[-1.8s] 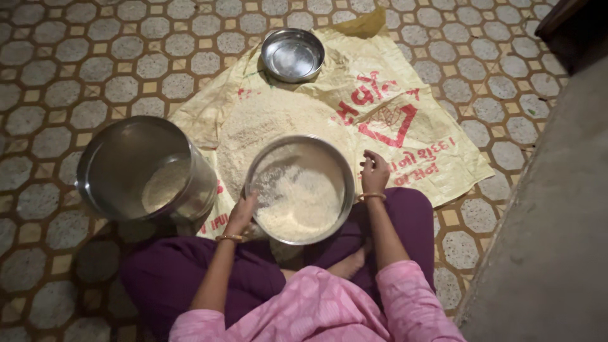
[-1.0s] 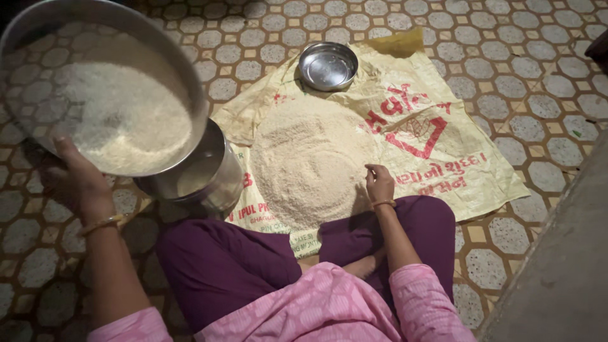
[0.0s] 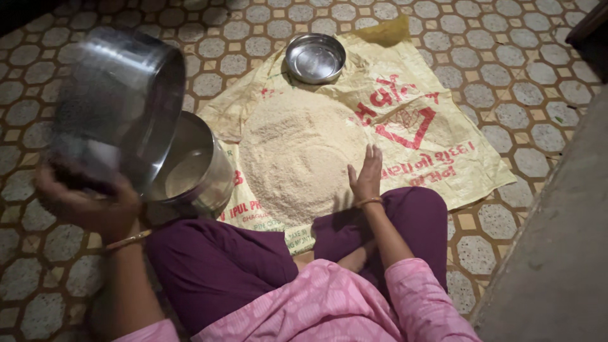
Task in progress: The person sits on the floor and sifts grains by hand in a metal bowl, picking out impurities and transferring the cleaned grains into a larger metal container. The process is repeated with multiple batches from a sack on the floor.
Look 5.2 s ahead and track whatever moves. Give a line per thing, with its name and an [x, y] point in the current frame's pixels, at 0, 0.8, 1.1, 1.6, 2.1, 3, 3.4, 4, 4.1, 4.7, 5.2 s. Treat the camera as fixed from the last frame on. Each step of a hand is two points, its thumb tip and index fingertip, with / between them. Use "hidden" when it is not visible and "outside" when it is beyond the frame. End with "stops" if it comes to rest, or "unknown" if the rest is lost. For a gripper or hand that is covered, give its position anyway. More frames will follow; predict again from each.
round steel sieve: [118, 109] [339, 103] [350, 79] [319, 99] [337, 112] [325, 167] [337, 166] [324, 161] [301, 157] [321, 160] [329, 170]
left hand: [101, 168]/[41, 159] [274, 150]/[272, 140] [280, 171]/[265, 160] [279, 169]/[265, 159] [288, 145]/[273, 145] [283, 168]/[272, 156] [300, 171]/[286, 159] [287, 157]/[285, 157] [259, 153]/[266, 157] [284, 168]/[277, 169] [294, 180]/[278, 167]
right hand: [349, 164]/[370, 143] [365, 145]/[369, 134] [363, 115]/[380, 106] [349, 128]/[363, 105] [363, 143]/[372, 137] [371, 150]/[360, 157] [378, 156]/[369, 163] [385, 153]/[358, 164] [374, 157]/[348, 162] [384, 146]/[356, 156] [387, 154]/[362, 163]

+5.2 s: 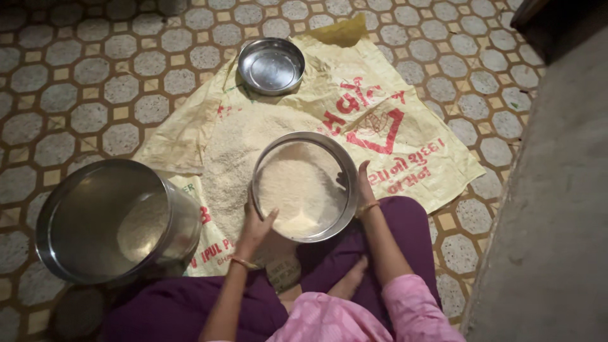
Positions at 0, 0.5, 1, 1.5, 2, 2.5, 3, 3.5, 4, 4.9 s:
round steel sieve: [304, 187] [302, 220] [297, 214] [300, 214] [300, 212] [297, 219] stops
left hand: [267, 204]/[247, 190] [251, 200]/[256, 195] [228, 193]/[247, 191] [252, 197]/[252, 186] [249, 197]/[249, 192] stops
right hand: [363, 165]/[337, 173] [354, 167]/[332, 176] [336, 181]/[332, 179] [339, 172]/[337, 172] [318, 188]/[317, 182] [269, 236]/[260, 215] [312, 209]/[304, 204] [281, 207]/[285, 191] [263, 246]/[254, 238] [287, 225]/[283, 221]

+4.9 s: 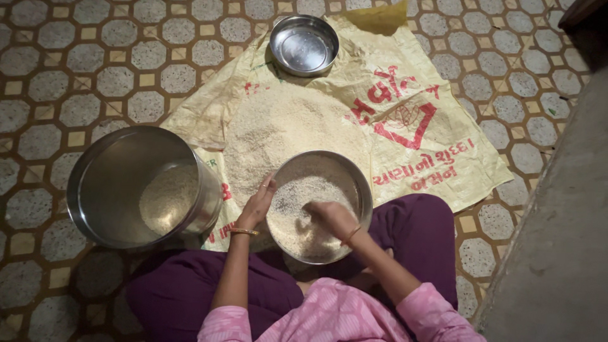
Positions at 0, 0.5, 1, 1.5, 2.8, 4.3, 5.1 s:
right hand: [310, 213]/[306, 210] [311, 195]/[309, 180] [310, 214]/[305, 208] [286, 227]/[275, 216] [343, 180]/[337, 175] [341, 177]/[328, 182] [319, 164]/[319, 180]

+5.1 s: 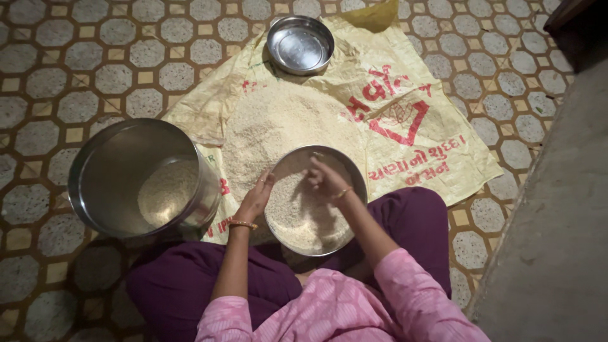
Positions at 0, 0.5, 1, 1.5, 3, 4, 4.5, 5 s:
round steel sieve: [314, 200] [314, 196] [316, 198] [315, 199] [315, 195] [317, 198] [324, 175] [304, 172]
left hand: [270, 176]/[265, 169] [268, 177]/[265, 169] [268, 179]/[264, 168] [265, 176]/[264, 171] [269, 173]/[265, 165] [275, 177]/[268, 167] [266, 167]/[263, 163] [245, 160]/[248, 166]
right hand: [312, 157]/[312, 172] [307, 195]/[296, 196] [310, 193]/[295, 189] [303, 196]/[296, 196] [329, 165]/[327, 155] [292, 216]/[285, 195] [366, 164]/[364, 157] [370, 163]/[359, 161]

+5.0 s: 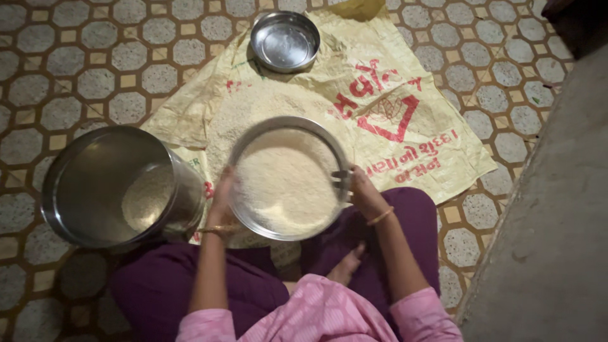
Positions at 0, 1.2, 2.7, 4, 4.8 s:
round steel sieve: [289, 179] [305, 199] [303, 229] stops
left hand: [229, 167]/[234, 173] [251, 181]/[251, 179] [260, 190]/[265, 180] [248, 181]/[265, 171] [250, 184]/[267, 176]
right hand: [353, 169]/[344, 167] [301, 230]/[292, 229] [272, 279]/[270, 277] [300, 232]/[289, 228] [308, 215]/[302, 194]

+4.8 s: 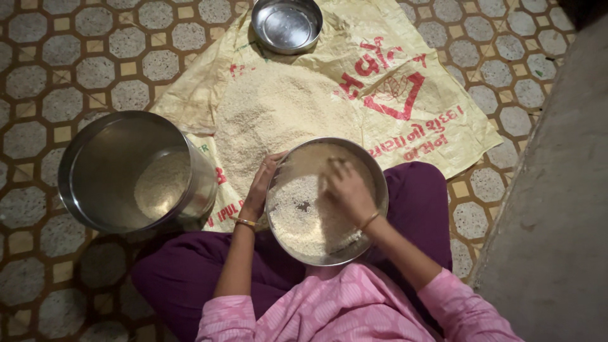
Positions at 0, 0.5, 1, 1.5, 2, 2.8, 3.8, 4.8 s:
right hand: [326, 193]/[320, 172] [323, 190]/[323, 167] [318, 186]/[326, 163] [307, 222]/[304, 217] [330, 181]/[325, 171] [312, 208]/[307, 201] [317, 194]/[319, 190] [322, 219]/[330, 191]

